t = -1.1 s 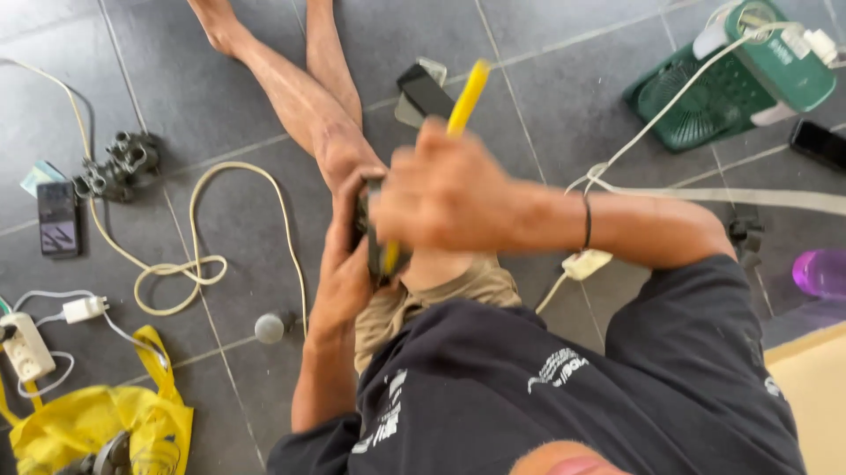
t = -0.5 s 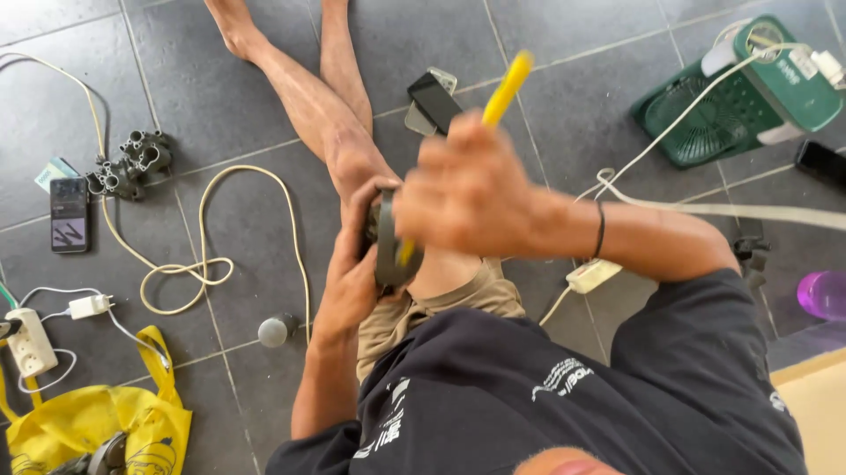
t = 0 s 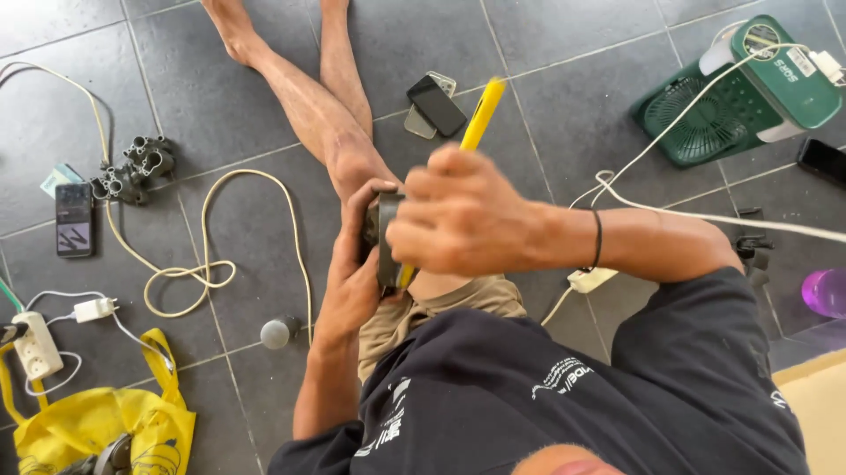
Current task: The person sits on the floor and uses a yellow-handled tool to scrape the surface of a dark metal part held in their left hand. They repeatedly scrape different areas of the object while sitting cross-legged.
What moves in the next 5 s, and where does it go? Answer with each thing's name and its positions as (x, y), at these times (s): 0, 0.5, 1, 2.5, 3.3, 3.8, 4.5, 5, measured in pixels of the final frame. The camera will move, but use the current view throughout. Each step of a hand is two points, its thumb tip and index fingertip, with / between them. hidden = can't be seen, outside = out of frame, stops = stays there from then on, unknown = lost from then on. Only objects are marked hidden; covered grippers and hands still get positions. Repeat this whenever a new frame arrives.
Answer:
yellow-handled scraping tool: (449, 183) (452, 179) (453, 160) (459, 163) (441, 214) (447, 176) (378, 251) (357, 303)
dark round metal part: (385, 241) (386, 236) (382, 232) (382, 246) (381, 246) (386, 247) (325, 319) (307, 397)
left hand: (388, 227)/(386, 176) (397, 237)/(391, 171) (385, 222)/(383, 178) (385, 234)/(383, 188) (379, 243)/(380, 178) (379, 258)/(379, 190) (330, 325)/(302, 272) (314, 390)/(282, 358)
right hand: (385, 209)/(416, 222) (394, 192)/(421, 208) (400, 182)/(420, 197) (395, 189)/(436, 211) (378, 246)/(410, 247) (378, 220)/(415, 218) (328, 273)/(376, 287) (328, 307)/(386, 336)

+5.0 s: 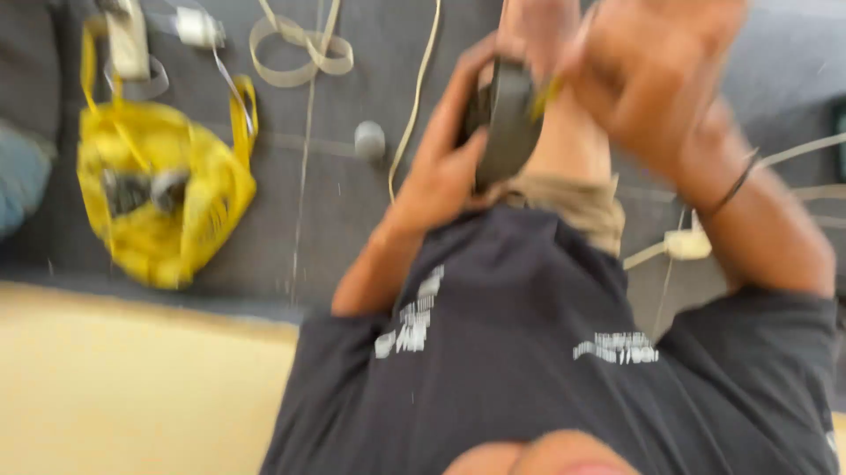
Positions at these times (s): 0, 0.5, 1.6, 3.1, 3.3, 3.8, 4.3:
yellow-handled scraping tool: (615, 40) (621, 97) (656, 86) (587, 76) (590, 85) (591, 64) (640, 116)
dark round metal part: (502, 121) (485, 148) (511, 150) (498, 133) (494, 136) (502, 145) (485, 130)
left hand: (508, 120)/(518, 50) (477, 141)/(491, 68) (520, 150)/(535, 90) (513, 128)/(524, 73) (511, 140)/(524, 85) (497, 155)/(522, 94) (482, 122)/(487, 69)
right hand: (569, 36)/(612, 102) (550, 106)/(584, 115) (563, 108)/(590, 149) (525, 88)/(547, 130) (504, 97)/(555, 135) (542, 82)/(556, 116) (664, 92)/(651, 95)

